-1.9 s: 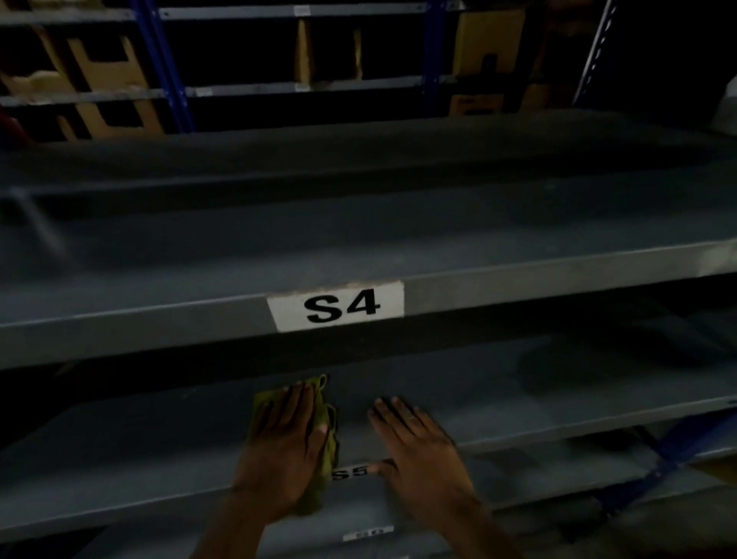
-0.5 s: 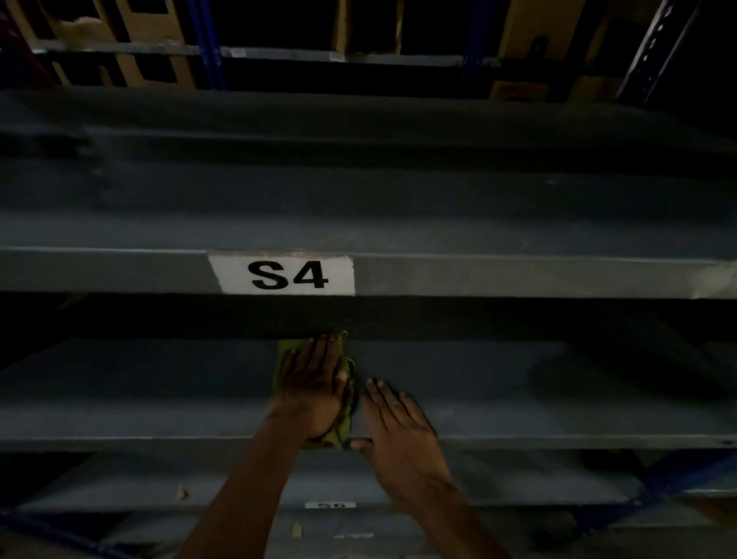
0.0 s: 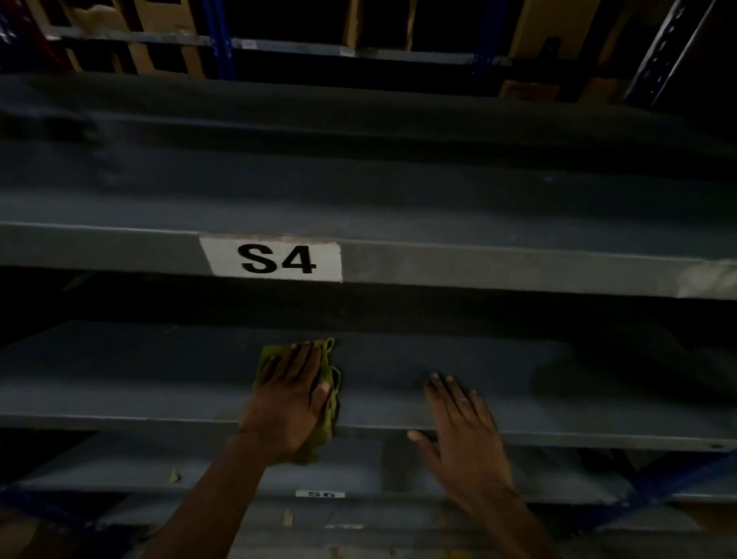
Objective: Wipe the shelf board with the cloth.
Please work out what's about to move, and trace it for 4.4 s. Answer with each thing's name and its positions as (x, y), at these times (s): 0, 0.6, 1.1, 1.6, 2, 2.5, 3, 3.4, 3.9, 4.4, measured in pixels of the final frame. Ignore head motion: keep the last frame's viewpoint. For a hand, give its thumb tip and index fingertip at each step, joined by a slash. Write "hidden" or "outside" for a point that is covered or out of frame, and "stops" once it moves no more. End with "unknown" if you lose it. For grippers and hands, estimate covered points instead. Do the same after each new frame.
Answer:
yellow-green cloth: (297, 396) (380, 396) (343, 393) (348, 401) (397, 384) (389, 404) (445, 399) (440, 412) (467, 388) (468, 418)
left hand: (324, 378)/(312, 353) (405, 383)/(392, 352) (368, 374)/(349, 352) (372, 384)/(354, 359) (426, 368)/(404, 342) (417, 384)/(392, 357) (473, 386)/(450, 360) (467, 394)/(444, 361) (504, 375)/(476, 342) (497, 417)/(479, 385)
right hand: (412, 423)/(430, 390) (425, 433)/(436, 392) (434, 432)/(438, 394) (440, 435)/(440, 401) (445, 436)/(442, 402) (505, 436)/(500, 405) (507, 441)/(500, 410) (506, 441)/(499, 408) (511, 452)/(502, 410) (516, 436)/(529, 397)

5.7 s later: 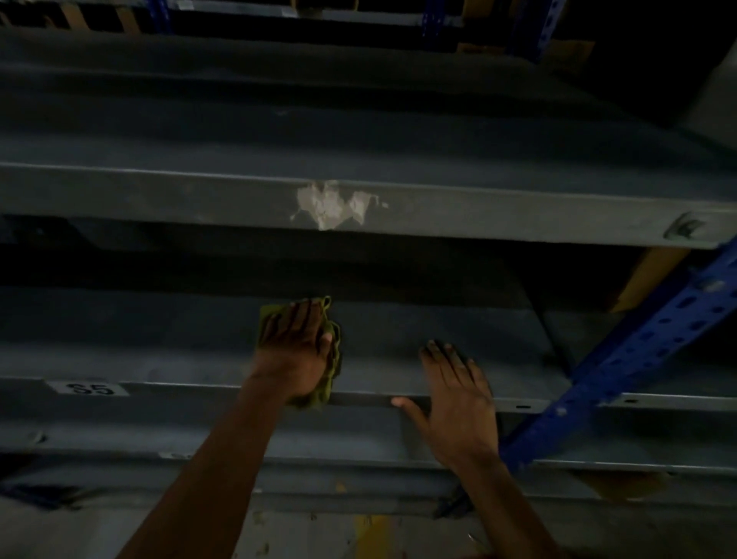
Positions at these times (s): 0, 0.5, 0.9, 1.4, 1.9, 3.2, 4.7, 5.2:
yellow-green cloth: (298, 349) (353, 365) (346, 356) (395, 373) (403, 350) (456, 373) (488, 378) (424, 374)
left hand: (326, 331)/(315, 301) (379, 353)/(368, 324) (375, 340)/(363, 303) (419, 366)/(407, 341) (433, 337)/(417, 303) (489, 362)/(475, 335) (493, 409)/(520, 371) (434, 401)/(449, 360)
right hand: (396, 392)/(429, 351) (405, 395)/(433, 350) (442, 391)/(477, 352) (445, 394)/(479, 353) (474, 399)/(500, 359) (517, 411)/(509, 411) (535, 414)/(532, 395) (522, 417)/(506, 383)

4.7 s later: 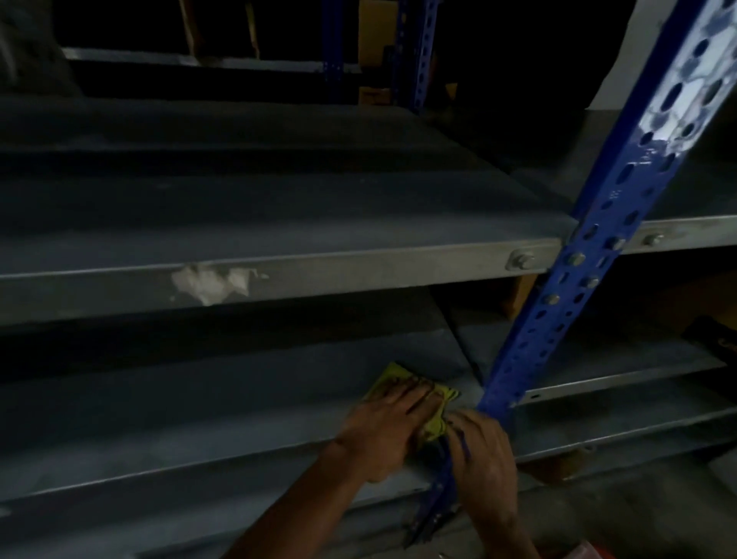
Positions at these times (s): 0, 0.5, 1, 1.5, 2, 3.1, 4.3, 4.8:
yellow-green cloth: (412, 403) (353, 412) (284, 427) (204, 433) (115, 435) outside (278, 404) (425, 396)
left hand: (420, 432)/(439, 391) (366, 437)/(375, 393) (303, 434)/(304, 391) (220, 425)/(224, 391) (135, 420)/(141, 392) (1, 450)/(16, 406) (310, 429)/(303, 382) (452, 400)/(449, 367)
right hand: (456, 429)/(452, 411) (449, 433)/(431, 403) (436, 448)/(431, 410) (271, 412)/(290, 380) (262, 417)/(277, 392) (264, 416)/(276, 390) (304, 442)/(296, 378) (459, 462)/(460, 416)

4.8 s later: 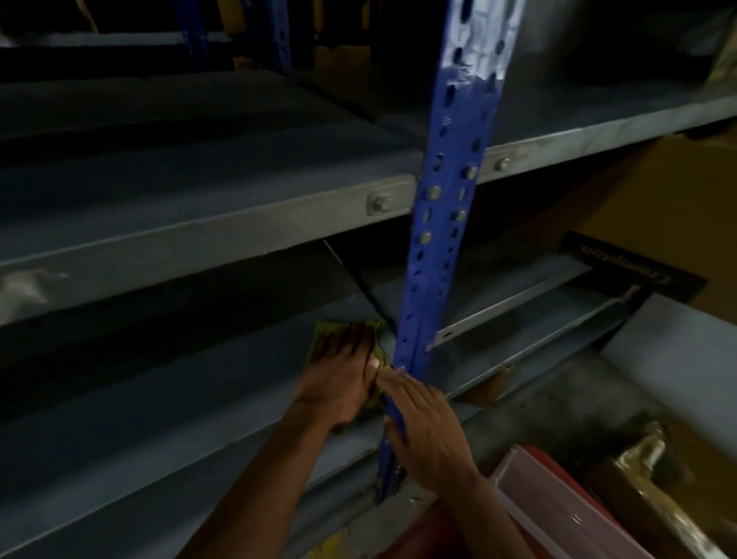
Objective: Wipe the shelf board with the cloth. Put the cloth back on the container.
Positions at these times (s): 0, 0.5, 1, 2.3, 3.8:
yellow-green cloth: (348, 363) (363, 380) (402, 418) (604, 538) (555, 517)
left hand: (372, 360)/(367, 329) (369, 408)/(383, 364) (420, 396)/(409, 361) (493, 482)/(492, 486) (499, 486)/(496, 489)
right hand: (386, 415)/(381, 372) (365, 415)/(368, 361) (420, 411)/(421, 416) (610, 553)/(629, 542) (601, 532)/(597, 525)

